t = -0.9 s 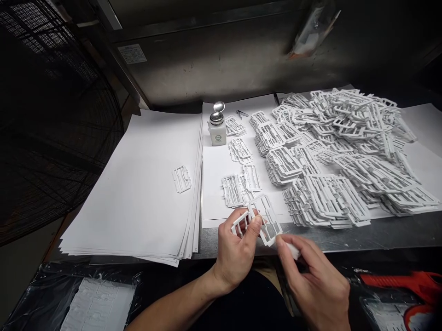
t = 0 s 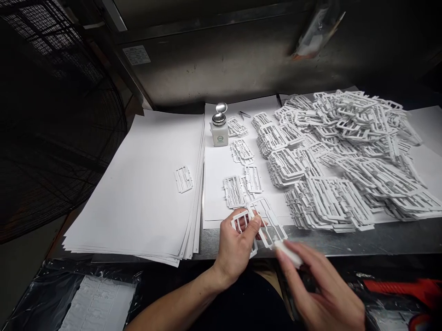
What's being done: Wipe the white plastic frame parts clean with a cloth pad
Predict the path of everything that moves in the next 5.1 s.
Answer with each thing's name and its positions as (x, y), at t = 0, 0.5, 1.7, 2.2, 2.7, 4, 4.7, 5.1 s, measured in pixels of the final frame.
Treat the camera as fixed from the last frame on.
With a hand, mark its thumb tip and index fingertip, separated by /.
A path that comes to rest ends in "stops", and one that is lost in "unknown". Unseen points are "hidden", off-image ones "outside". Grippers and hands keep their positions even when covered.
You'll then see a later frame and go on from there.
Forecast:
white cloth pad: (290, 255) (296, 226) (292, 238) (270, 241) (298, 248) (281, 293) (244, 222) (243, 218)
stack of white plastic frames: (243, 227) (248, 233) (242, 254) (242, 251) (241, 248) (250, 242) (205, 213) (212, 200)
white plastic frame: (269, 223) (274, 233) (269, 246) (263, 242) (262, 239) (265, 242) hidden hidden
left hand: (260, 215)/(261, 221) (267, 223)/(268, 230) (257, 224)/(269, 234) (253, 219)/(264, 228) (252, 218)/(265, 226) (242, 202)/(269, 220) (215, 198)/(214, 190) (227, 202)/(223, 192)
right hand: (288, 256)/(289, 243) (287, 227)/(288, 216) (281, 237)/(285, 224) (263, 240)/(262, 232) (288, 245)/(288, 237) (273, 267)/(272, 277) (239, 209)/(244, 205) (235, 205)/(242, 202)

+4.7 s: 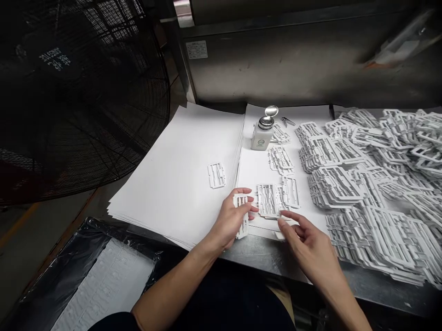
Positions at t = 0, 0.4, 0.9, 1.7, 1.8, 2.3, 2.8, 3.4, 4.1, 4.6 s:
white cloth pad: (280, 235) (279, 231) (298, 270) (331, 239) (325, 238) (299, 271) (321, 275) (314, 269) (328, 255) (339, 243)
stack of white plastic frames: (240, 214) (248, 203) (254, 224) (264, 234) (266, 233) (262, 227) (259, 228) (259, 229) (266, 225) (263, 249)
white plastic frame: (267, 200) (269, 205) (283, 230) (289, 254) (291, 253) (288, 233) (287, 230) (289, 230) (286, 228) (274, 236)
left hand: (255, 202)/(252, 193) (266, 209)/(261, 198) (279, 221)/(273, 213) (292, 245)/(284, 236) (294, 243)/(285, 235) (289, 227)/(279, 220) (282, 222)/(276, 218) (282, 220)/(277, 217) (295, 222)/(280, 206) (269, 208)/(296, 226)
right hand: (279, 220)/(281, 216) (275, 215)/(277, 213) (293, 250)/(286, 252) (320, 236)/(321, 226) (316, 238)/(315, 226) (298, 273)/(295, 262) (307, 268)/(308, 259) (309, 262)/(306, 260) (298, 264)/(291, 255) (333, 247)/(341, 226)

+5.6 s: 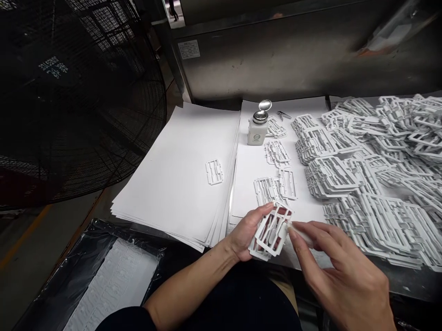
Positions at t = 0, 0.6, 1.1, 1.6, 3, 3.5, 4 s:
white cloth pad: (301, 234) (282, 252) (273, 255) (279, 267) (275, 220) (279, 258) (311, 238)
stack of white plastic frames: (264, 239) (262, 231) (261, 231) (265, 230) (243, 204) (250, 221) (252, 229)
white plastic frame: (274, 230) (270, 220) (274, 223) (274, 231) hidden hidden hidden
white plastic frame: (264, 190) (264, 190) (264, 190) (264, 190) (265, 191) (267, 216) (266, 230)
left hand: (270, 204)/(287, 216) (263, 197)/(282, 207) (263, 198)/(285, 210) (259, 193)/(288, 208) (259, 193)/(255, 187) (263, 204)/(277, 198) (260, 205)/(281, 214)
right hand: (295, 238)/(294, 227) (276, 253)/(272, 240) (278, 250)/(274, 251) (278, 255)/(275, 269) (271, 207)/(272, 211) (274, 235)/(268, 234) (315, 236)/(318, 224)

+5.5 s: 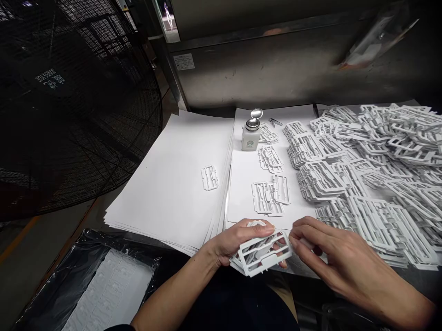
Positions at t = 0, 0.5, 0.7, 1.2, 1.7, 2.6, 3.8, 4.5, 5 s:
white cloth pad: hidden (296, 241) (260, 246) (268, 257) (281, 213) (292, 268) (305, 225) (286, 247) (273, 266)
stack of white plastic frames: (253, 252) (250, 240) (252, 231) (249, 229) (253, 237) (251, 217) (254, 248) (253, 239) (255, 235)
white plastic frame: (265, 253) (262, 233) (261, 224) (259, 223) (265, 237) (275, 228) (267, 242) (264, 232) (263, 229)
left hand: (274, 229)/(280, 245) (260, 208)/(277, 218) (262, 206)/(274, 216) (255, 200)/(270, 209) (261, 209)/(270, 216) (274, 217)/(269, 205) (259, 215)/(287, 230) (255, 211)/(276, 222) (258, 208)/(275, 217)
right hand: (295, 242)/(294, 246) (296, 249)/(294, 238) (267, 254)/(258, 244) (275, 267)/(265, 252) (285, 218)/(282, 210) (278, 258)/(280, 269) (301, 228)/(301, 219) (283, 253)/(281, 244) (267, 263)/(261, 253)

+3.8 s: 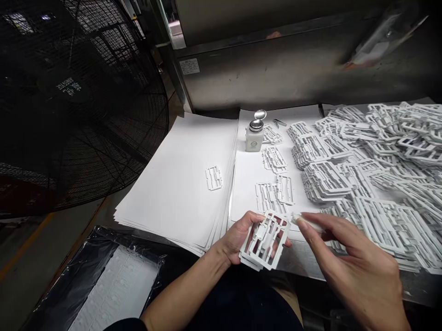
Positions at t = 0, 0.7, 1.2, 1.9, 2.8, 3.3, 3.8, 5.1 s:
white cloth pad: (307, 223) (288, 246) (275, 263) (274, 257) (296, 254) (287, 260) (307, 278) (286, 272)
stack of white plastic frames: (257, 246) (256, 238) (257, 234) (256, 228) (254, 225) (258, 224) (257, 225) (258, 230)
white plastic frame: (269, 240) (267, 231) (266, 227) (264, 221) (262, 218) (273, 223) (292, 230) (271, 228)
left hand: (261, 215)/(289, 229) (258, 210)/(279, 222) (260, 207)/(278, 216) (259, 203)/(273, 206) (252, 200)/(272, 206) (272, 207)/(272, 200) (247, 190)/(274, 202) (255, 193)/(277, 205)
right hand: (303, 226)/(304, 218) (285, 251)/(283, 242) (269, 261)/(263, 251) (269, 255)/(263, 246) (291, 256)/(289, 248) (279, 253)/(280, 247) (300, 256)/(301, 253) (280, 247)/(277, 260)

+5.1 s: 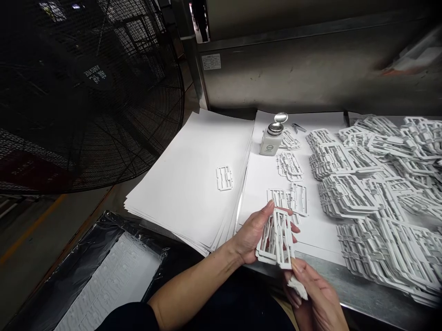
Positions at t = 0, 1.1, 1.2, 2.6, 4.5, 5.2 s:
white cloth pad: (298, 288) (308, 254) (309, 265) (304, 272) hidden (276, 120)
stack of white plastic frames: (269, 238) (253, 224) (257, 227) (260, 234) (252, 229) (247, 197)
white plastic frame: (278, 199) (283, 217) (282, 224) (283, 234) hidden hidden
left hand: (270, 200)/(293, 215) (269, 211)/(265, 205) (276, 216)/(271, 209) (279, 225)/(270, 213) (271, 216)/(267, 207) (255, 200)/(258, 193)
right hand: (293, 261)/(287, 273) (301, 234)/(299, 233) (301, 242)/(297, 242) (292, 268)/(291, 258) unknown

